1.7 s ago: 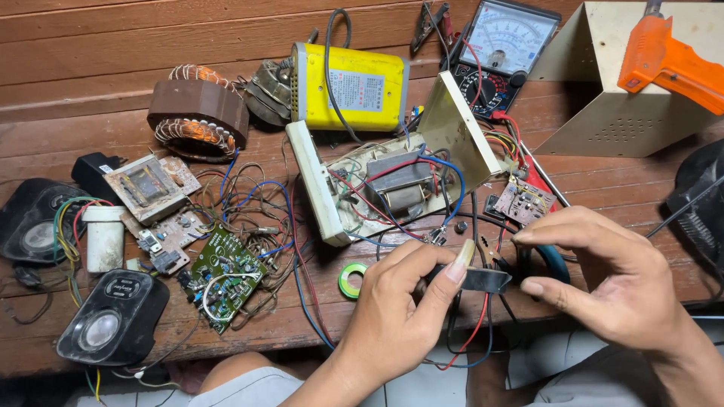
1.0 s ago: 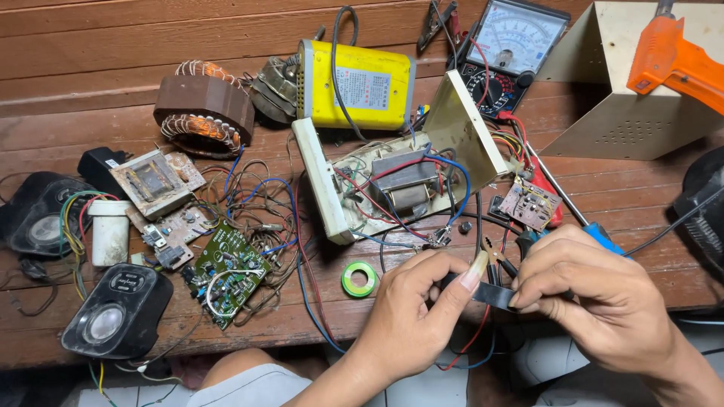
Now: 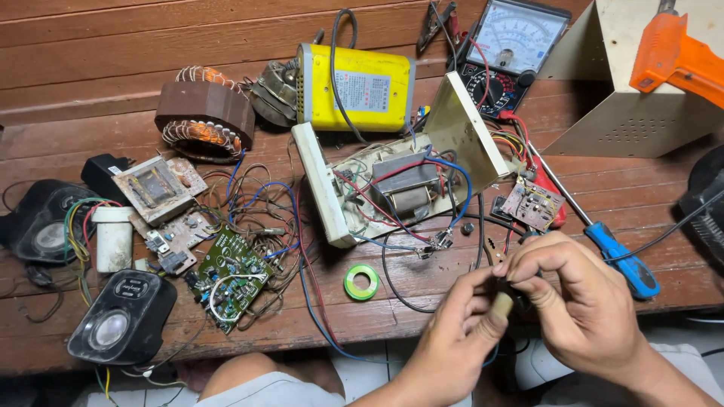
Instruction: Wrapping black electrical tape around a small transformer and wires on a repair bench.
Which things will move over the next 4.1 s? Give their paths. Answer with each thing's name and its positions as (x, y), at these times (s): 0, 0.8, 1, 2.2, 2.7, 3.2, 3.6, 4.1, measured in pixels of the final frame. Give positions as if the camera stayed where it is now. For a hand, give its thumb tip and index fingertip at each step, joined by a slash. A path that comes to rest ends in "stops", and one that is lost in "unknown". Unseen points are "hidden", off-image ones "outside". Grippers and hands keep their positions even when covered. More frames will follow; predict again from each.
black electrical tape roll: (506, 296) (502, 291) (503, 290) (512, 265) (524, 253) (494, 244) (464, 243) (453, 243)
small metal switch with attached wires: (441, 240) (441, 240) (441, 240) (441, 240) (441, 240) (421, 198) (437, 209) (443, 212)
left hand: (505, 312)/(500, 271) (519, 308)/(501, 276) (519, 307)/(498, 279) (526, 338)/(496, 245) (399, 268)/(430, 229) (396, 223)/(397, 189) (419, 249)/(413, 203) (413, 217)/(420, 210)
right hand: (522, 277)/(517, 279) (522, 263)/(519, 277) (518, 256)/(514, 268) (514, 271)/(502, 238) (526, 250)/(523, 243) (498, 244)/(492, 234) (471, 247)/(465, 239) (461, 246)/(456, 238)

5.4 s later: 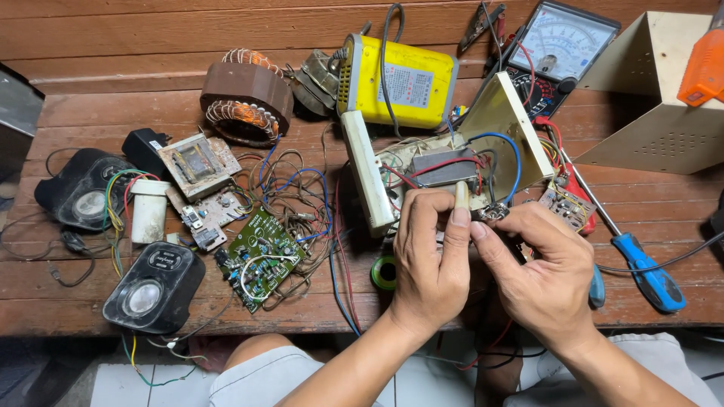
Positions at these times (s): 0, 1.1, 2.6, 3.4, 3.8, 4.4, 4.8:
black electrical tape roll: (475, 235) (473, 235) (458, 189) (479, 166) (479, 166) (448, 239) (478, 260)
small metal switch with attached wires: (492, 211) (493, 210) (482, 228) (474, 221) (476, 221) (492, 208) (498, 206)
left hand: (456, 213)/(456, 215) (463, 216)/(463, 212) (452, 229)/(452, 230) (454, 231)/(459, 217) (460, 232)/(450, 209) (455, 223)/(462, 215) (460, 216)/(472, 206)
right hand: (477, 225)/(488, 236) (478, 227)/(485, 210) (531, 200)/(519, 200) (476, 197)/(488, 205) (478, 200)/(487, 192) (469, 246)/(465, 215) (507, 282)/(477, 224)

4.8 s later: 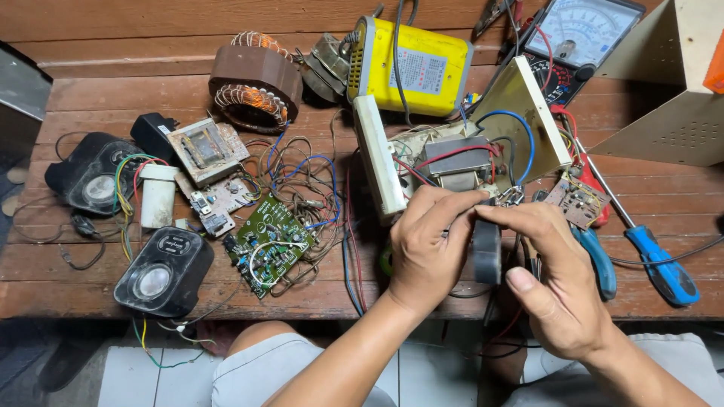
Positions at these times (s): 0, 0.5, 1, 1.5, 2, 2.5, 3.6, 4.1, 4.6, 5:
black electrical tape roll: (488, 251) (519, 239) (513, 232) (513, 242) (519, 240) (494, 264) (521, 250) (491, 249) (489, 236) (470, 178)
small metal switch with attached wires: (509, 197) (515, 203) (512, 196) (494, 205) (500, 214) (487, 208) (490, 211) (479, 229) (458, 212) (477, 212)
left hand: (469, 206)/(483, 196) (474, 213)/(488, 188) (525, 237)/(504, 188) (501, 212)/(484, 203) (503, 215)/(491, 214) (475, 211)/(478, 203) (482, 219)/(481, 205) (451, 234)/(468, 225) (430, 225)/(447, 204) (447, 230)/(467, 202)
right hand: (518, 274)/(487, 214) (503, 234)/(532, 207) (488, 229)/(543, 200) (497, 239)/(528, 201) (505, 240)/(538, 202) (506, 242)/(503, 214) (540, 244)/(518, 219) (488, 262)/(492, 232) (482, 249)/(479, 218) (486, 199)/(481, 168)

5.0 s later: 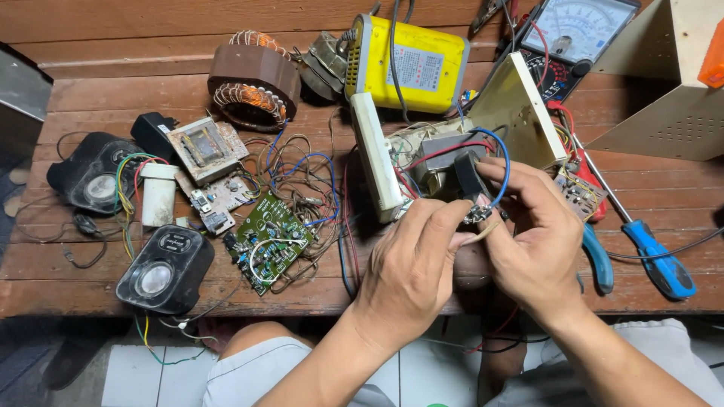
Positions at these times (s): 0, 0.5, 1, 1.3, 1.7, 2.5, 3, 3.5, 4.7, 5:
black electrical tape roll: (472, 179) (465, 162) (460, 174) (462, 174) (463, 177) (498, 185) (501, 212) (530, 261) (497, 246) (488, 244)
small metal switch with attached wires: (478, 213) (482, 224) (484, 231) (487, 226) (492, 226) (509, 226) (502, 225) (496, 225) (503, 224) (499, 220)
left hand: (449, 230)/(468, 202) (456, 212)/(446, 197) (472, 189)/(463, 182) (462, 192)/(450, 186) (465, 198)/(452, 185) (496, 215)/(488, 176) (498, 236)/(485, 197) (502, 272)/(517, 256) (480, 259)/(476, 248) (461, 222)/(484, 204)
right hand: (487, 200)/(483, 168) (481, 187)/(525, 175) (480, 199)/(531, 177) (507, 214)/(490, 194) (497, 235)/(505, 201) (511, 230)/(514, 227) (527, 214)/(520, 229) (517, 217)/(503, 214) (511, 221)/(505, 211) (508, 218)/(501, 209)

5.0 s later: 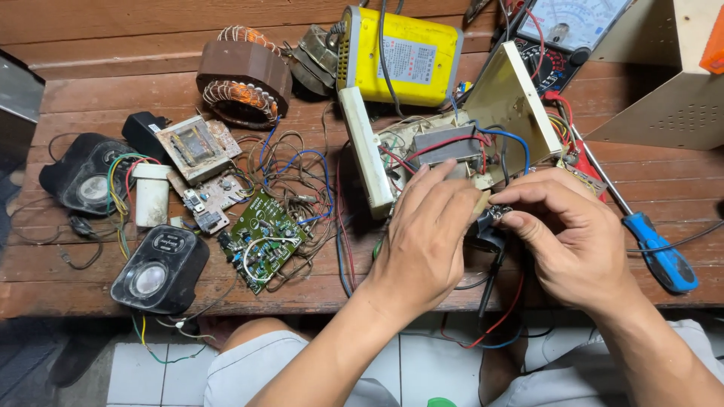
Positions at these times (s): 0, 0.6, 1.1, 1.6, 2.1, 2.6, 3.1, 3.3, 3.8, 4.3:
black electrical tape roll: (485, 237) (481, 229) (497, 249) (484, 242) (491, 246) (482, 206) (474, 167) (466, 164) stops
small metal switch with attached wires: (497, 213) (497, 203) (500, 208) (498, 209) (497, 203) (488, 202) (489, 202) (486, 202) (501, 201) (499, 206)
left hand: (456, 215)/(480, 197) (467, 208)/(469, 204) (468, 196)/(464, 207) (474, 189)/(467, 203) (464, 182)/(464, 197) (436, 222)/(459, 197) (470, 196)/(464, 212) (460, 197)/(463, 215) (481, 202)/(479, 209) (490, 189)/(443, 153)
right hand: (506, 211)/(499, 201) (479, 236)/(516, 201) (500, 258)/(518, 223) (481, 242)/(486, 225) (497, 247)/(493, 220) (482, 217)/(484, 216) (485, 211)/(489, 217) (486, 207)/(488, 213) (494, 200)/(500, 212) (499, 207)/(541, 190)

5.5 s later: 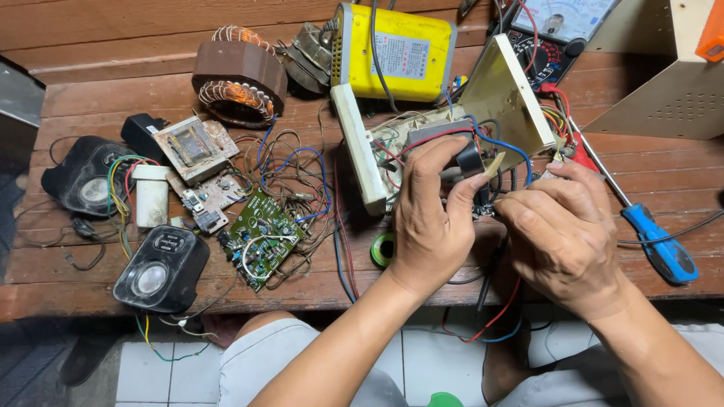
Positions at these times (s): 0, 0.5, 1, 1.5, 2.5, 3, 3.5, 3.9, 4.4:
black electrical tape roll: (466, 159) (487, 190) (501, 237) (502, 244) (495, 225) (498, 225) (489, 232) (486, 234) (491, 230)
small metal switch with attached wires: (484, 209) (490, 205) (495, 200) (495, 200) (503, 196) (488, 194) (485, 192) (488, 190) (495, 199)
left hand: (472, 176)/(459, 143) (484, 200)/(477, 183) (488, 256)/(505, 267) (489, 270)/(502, 286) (486, 201)/(480, 205) (480, 196)/(475, 201) (475, 194)/(474, 203) (477, 192)/(474, 202) (470, 202)/(480, 201)
right hand: (510, 219)/(500, 207) (505, 209)/(514, 212) (509, 200)/(505, 201) (512, 196)/(506, 192) (510, 202)/(533, 184) (492, 222)/(501, 201) (488, 237)/(499, 219) (488, 238)/(490, 235) (493, 235)/(490, 217)

